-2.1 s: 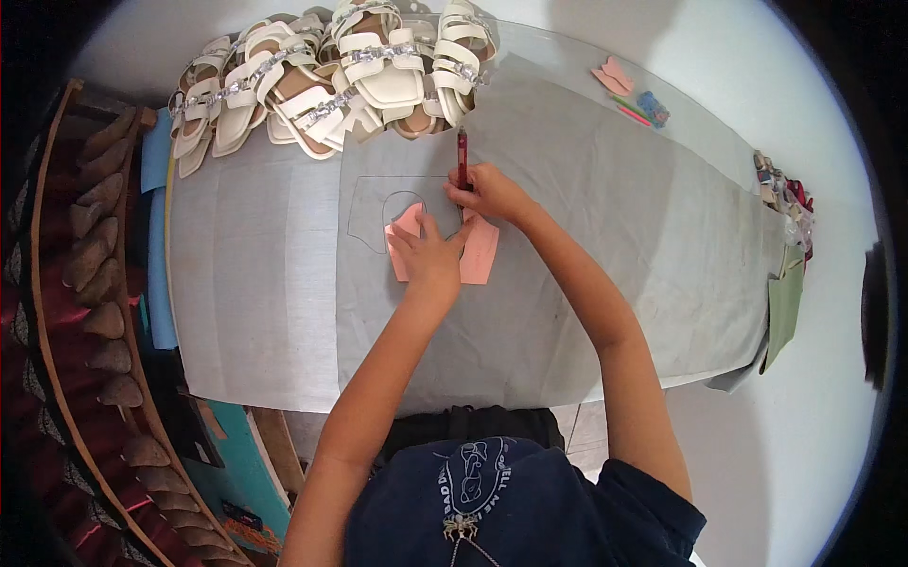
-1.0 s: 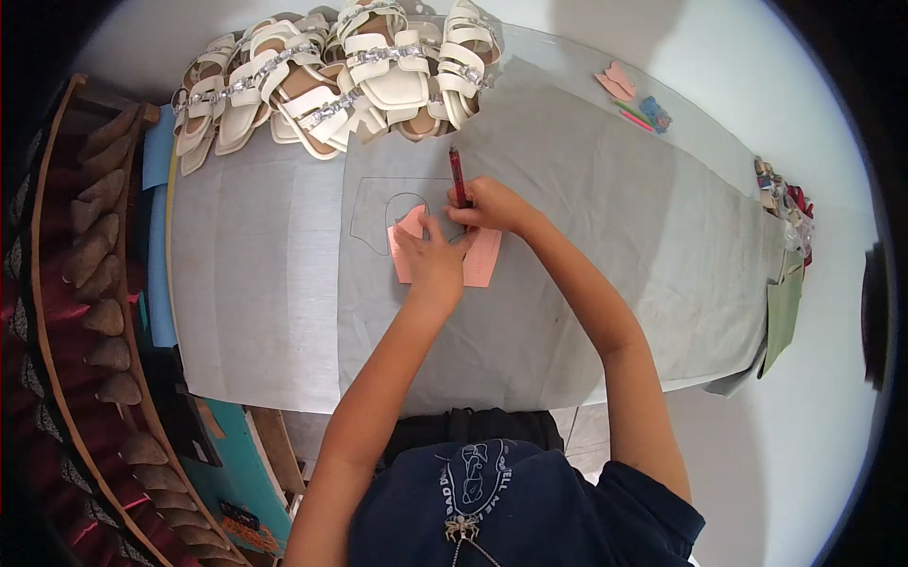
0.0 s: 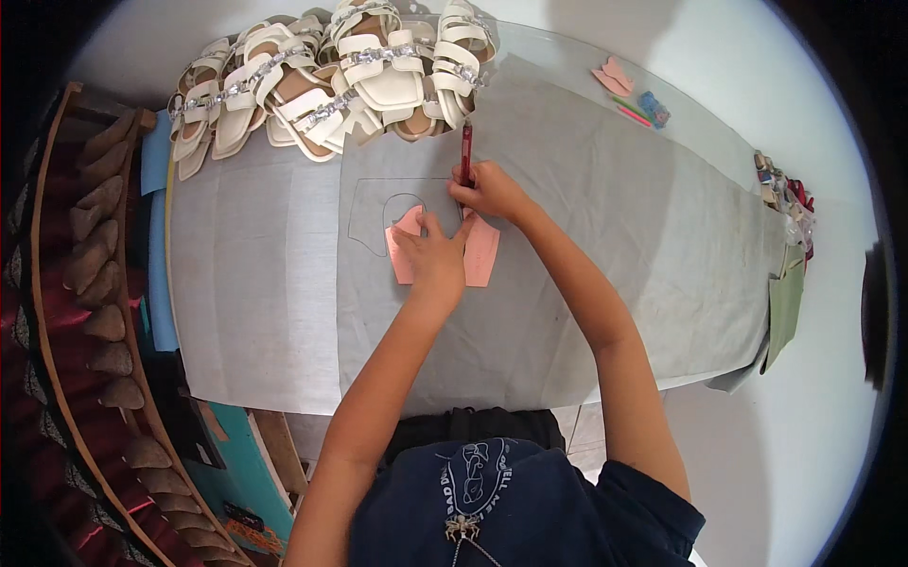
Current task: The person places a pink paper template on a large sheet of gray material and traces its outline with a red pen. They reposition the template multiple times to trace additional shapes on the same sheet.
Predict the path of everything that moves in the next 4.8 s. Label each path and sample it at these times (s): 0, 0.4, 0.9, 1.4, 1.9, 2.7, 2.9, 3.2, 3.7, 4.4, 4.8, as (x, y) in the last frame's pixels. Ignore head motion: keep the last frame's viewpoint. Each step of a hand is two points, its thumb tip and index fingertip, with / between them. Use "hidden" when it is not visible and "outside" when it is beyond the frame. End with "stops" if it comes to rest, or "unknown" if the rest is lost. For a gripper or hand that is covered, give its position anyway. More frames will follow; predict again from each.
red pen: (465, 163) (469, 161) (471, 165) (490, 174) (493, 176) (502, 190) (511, 196) (506, 189) (509, 199) (517, 201) (526, 207)
left hand: (447, 267)/(466, 214) (450, 265)/(468, 214) (448, 268)/(466, 216) (449, 263)/(467, 218) (448, 267)/(468, 217) (446, 262)/(466, 217) (447, 262)/(466, 219) (447, 266)/(465, 220) (474, 260)/(467, 216) stops
right hand: (449, 190)/(465, 191) (451, 187)/(467, 188) (454, 186)/(472, 189) (461, 186)/(480, 194) (463, 189)/(484, 195) (473, 194)/(496, 203) (478, 202)/(500, 208) (478, 196)/(500, 206) (478, 201)/(499, 210) (484, 204)/(506, 215) (494, 211)/(514, 219)

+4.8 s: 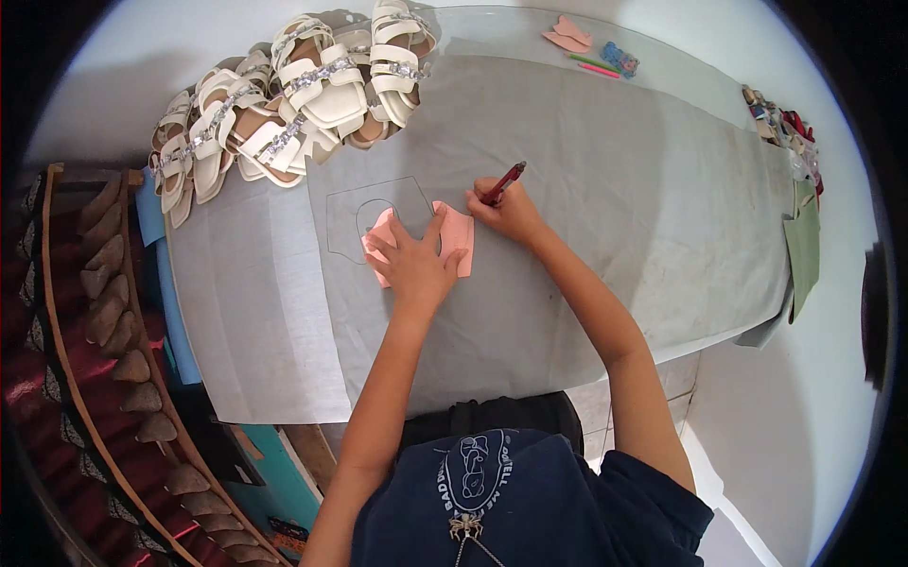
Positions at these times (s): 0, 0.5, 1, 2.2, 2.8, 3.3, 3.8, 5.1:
red pen: (499, 187) (492, 187) (479, 184) (517, 198) (519, 212) (507, 225) (514, 217) (508, 253)
right hand: (468, 198)/(491, 202) (461, 196)/(485, 203) (449, 194)/(471, 198) (479, 197)/(497, 210) (482, 199)/(498, 219) (476, 206)/(493, 219) (481, 205)/(496, 223) (484, 234)/(492, 253)

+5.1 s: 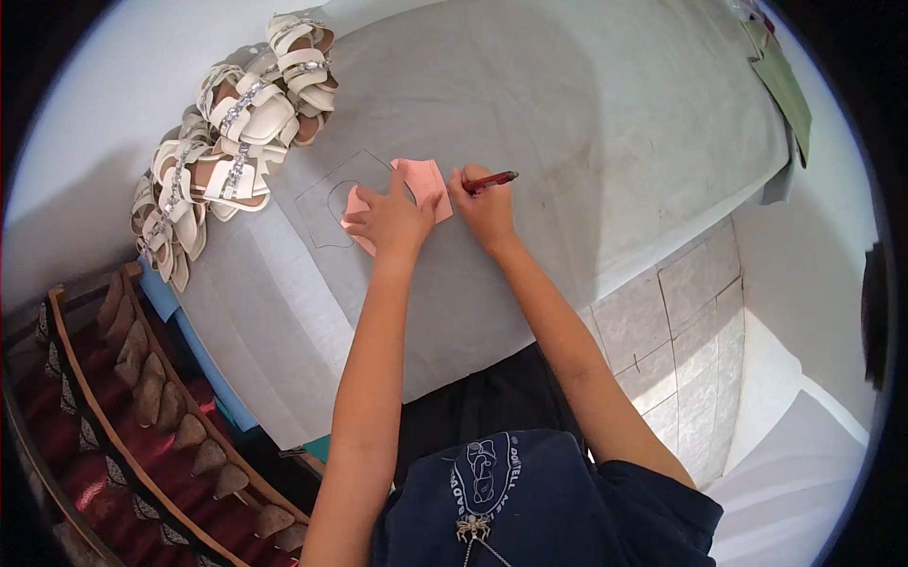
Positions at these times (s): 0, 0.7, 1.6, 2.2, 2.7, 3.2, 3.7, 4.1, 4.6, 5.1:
red pen: (485, 181) (485, 182) (491, 199) (518, 221) (496, 180) (496, 192) (495, 236) (489, 250) (482, 261) (462, 272)
left hand: (437, 197)/(399, 165) (437, 195)/(400, 163) (438, 199)/(441, 189) (413, 225)/(443, 202) (407, 231)/(443, 209) (411, 231)/(440, 209) stops
right hand: (453, 173)/(470, 188) (452, 174)/(471, 190) (458, 189)/(475, 204) (478, 199)/(490, 196) (455, 178)/(469, 175) (451, 185)/(468, 182) (460, 218)/(476, 216) (461, 224)/(474, 227) (460, 230)/(472, 233) (439, 242)/(449, 242)

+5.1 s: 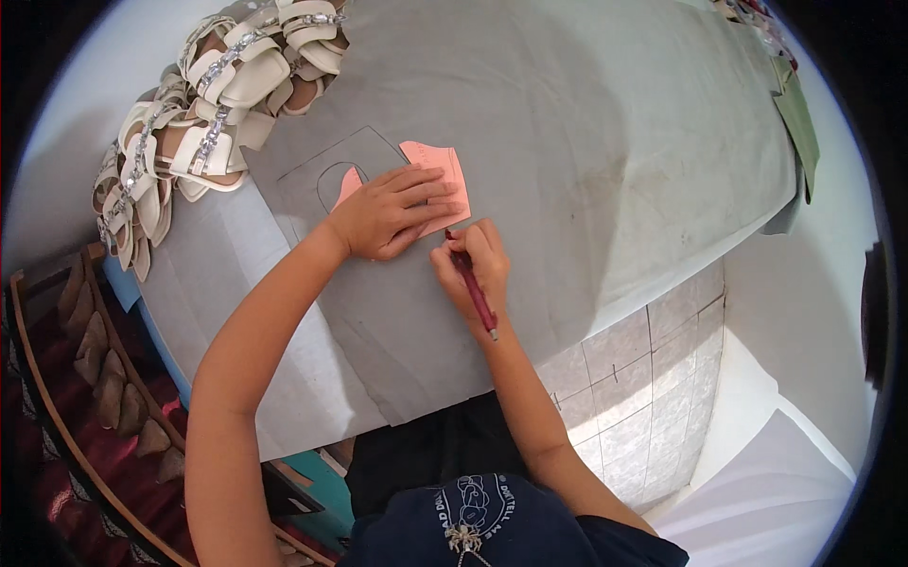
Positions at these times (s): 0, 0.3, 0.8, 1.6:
red pen: (472, 283) (492, 274) (453, 293) (452, 293)
left hand: (420, 225)/(457, 207) (420, 225)/(457, 209) (398, 234)/(457, 214) (391, 236)/(459, 210)
right hand: (447, 245)/(461, 247) (460, 240)/(473, 240) (427, 254)/(440, 255) (419, 257)/(430, 260)

